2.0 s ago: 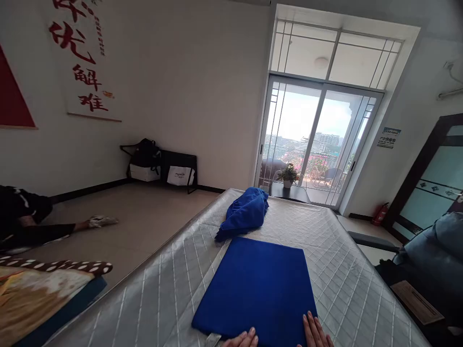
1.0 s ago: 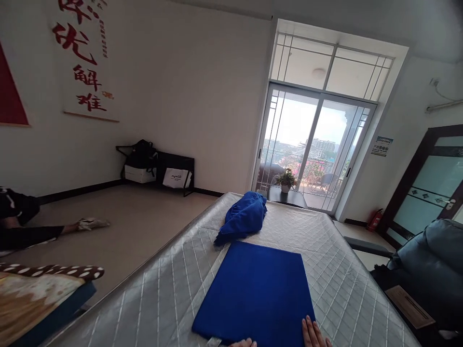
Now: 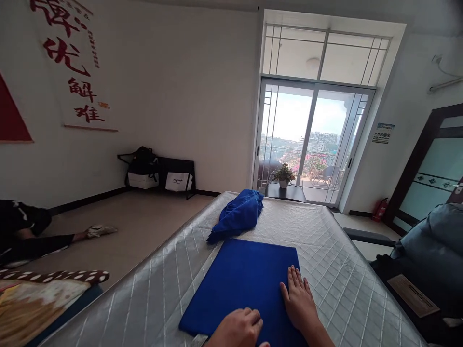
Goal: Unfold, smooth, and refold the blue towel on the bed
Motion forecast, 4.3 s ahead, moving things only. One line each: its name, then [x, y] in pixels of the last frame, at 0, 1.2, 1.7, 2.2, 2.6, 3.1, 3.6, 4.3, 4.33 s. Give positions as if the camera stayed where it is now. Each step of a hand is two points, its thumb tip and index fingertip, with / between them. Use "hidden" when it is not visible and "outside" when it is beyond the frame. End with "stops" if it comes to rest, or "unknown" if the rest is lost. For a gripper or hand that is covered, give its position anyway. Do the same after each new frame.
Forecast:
left hand: [265, 340]/[268, 327] [223, 275]/[219, 258] [217, 271]/[221, 259] [212, 267]/[220, 258] [215, 264]/[221, 252] [296, 274]/[294, 259] [244, 257]/[238, 245] [238, 254]/[229, 243] [238, 254]/[229, 243]
right hand: [283, 285]/[290, 269] [283, 285]/[290, 270] [288, 281]/[290, 269] [284, 263]/[290, 253] [285, 264]/[290, 253] [289, 270]/[288, 255] [287, 265]/[291, 254] [285, 260]/[289, 250] [285, 259]/[289, 249]

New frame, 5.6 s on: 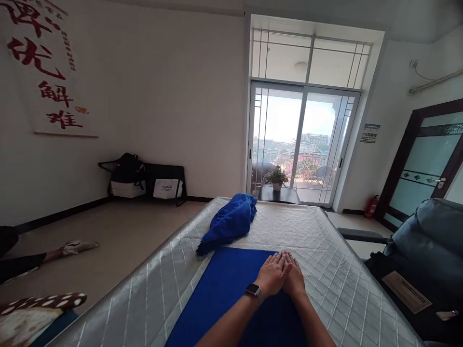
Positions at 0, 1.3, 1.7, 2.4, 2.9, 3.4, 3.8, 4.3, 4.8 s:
left hand: [290, 266]/[286, 256] [232, 258]/[226, 249] [232, 259]/[224, 249] [231, 259]/[224, 249] [288, 272]/[285, 261] [233, 266]/[229, 252] [228, 267]/[222, 253] stops
right hand: [283, 268]/[282, 254] [280, 263]/[283, 252] [279, 269]/[284, 256] [279, 274]/[284, 261] [284, 278]/[283, 262] [280, 274]/[284, 261] [282, 273]/[285, 260] [278, 279]/[284, 265] [278, 279]/[284, 265]

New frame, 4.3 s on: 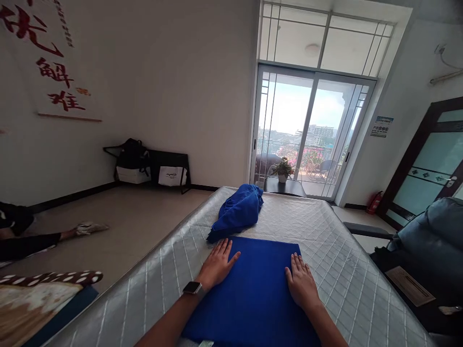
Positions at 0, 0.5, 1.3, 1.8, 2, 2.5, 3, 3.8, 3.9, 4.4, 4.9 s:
left hand: [239, 255]/[231, 242] [239, 256]/[231, 242] [277, 278]/[272, 259] [229, 273]/[223, 254] [231, 272]/[224, 254] [230, 273]/[224, 254] [230, 274]/[223, 255] [286, 314]/[288, 283] [270, 308]/[271, 279] [221, 307]/[221, 277] [221, 309]/[220, 278]
right hand: [287, 270]/[292, 257] [288, 270]/[293, 257] [289, 271]/[293, 257] [289, 270]/[293, 257] [288, 270]/[293, 257] [287, 276]/[292, 260] [287, 290]/[294, 273] [290, 293]/[294, 275] [290, 292]/[295, 274] [288, 293]/[294, 273] [289, 305]/[295, 282]

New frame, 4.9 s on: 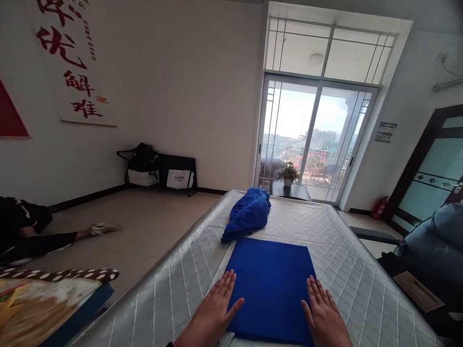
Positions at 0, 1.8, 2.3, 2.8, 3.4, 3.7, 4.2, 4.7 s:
right hand: [301, 302]/[306, 282] [304, 327]/[309, 305] [302, 290]/[303, 273] [301, 287]/[304, 271] [303, 287]/[304, 271] [303, 288]/[305, 272] [302, 289]/[305, 272] [296, 267]/[301, 255]

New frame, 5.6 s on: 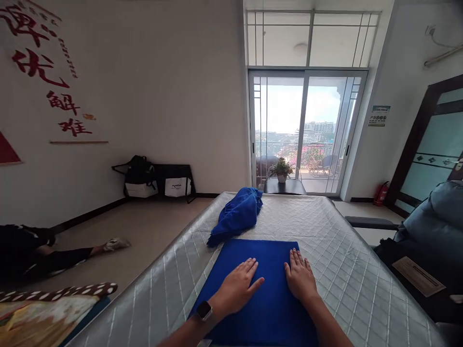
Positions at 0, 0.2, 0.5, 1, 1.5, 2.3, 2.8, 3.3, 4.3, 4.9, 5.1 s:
left hand: [263, 281]/[260, 264] [289, 271]/[288, 257] [268, 265]/[265, 251] [236, 260]/[229, 248] [235, 259]/[228, 248] [236, 261]/[229, 248] [236, 261]/[228, 248] [290, 258]/[286, 247] [238, 251]/[231, 241] stops
right hand: [287, 266]/[291, 252] [289, 268]/[289, 253] [287, 266]/[291, 252] [286, 265]/[291, 252] [285, 260]/[290, 248] [285, 254]/[289, 243] stops

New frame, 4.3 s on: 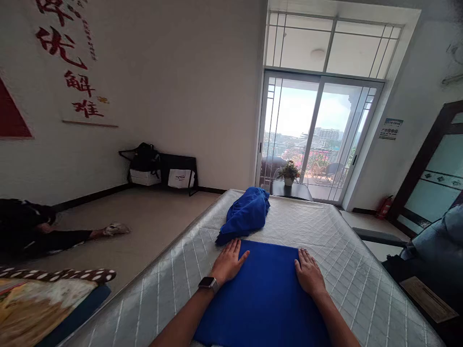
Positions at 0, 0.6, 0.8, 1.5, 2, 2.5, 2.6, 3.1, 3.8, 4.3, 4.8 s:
left hand: [248, 253]/[240, 242] [248, 253]/[240, 241] [248, 253]/[240, 241] [249, 252]/[240, 242] [302, 259]/[300, 255] [302, 263]/[300, 252] [295, 260]/[291, 250] [245, 250]/[241, 240] stops
right hand: [296, 262]/[299, 250] [296, 262]/[299, 250] [296, 262]/[299, 250] [297, 262]/[302, 251] [300, 265]/[302, 252] [301, 265]/[301, 252] [298, 263]/[302, 251] [296, 262]/[302, 251] [297, 262]/[302, 250] [297, 268]/[302, 256] [296, 272]/[301, 259]

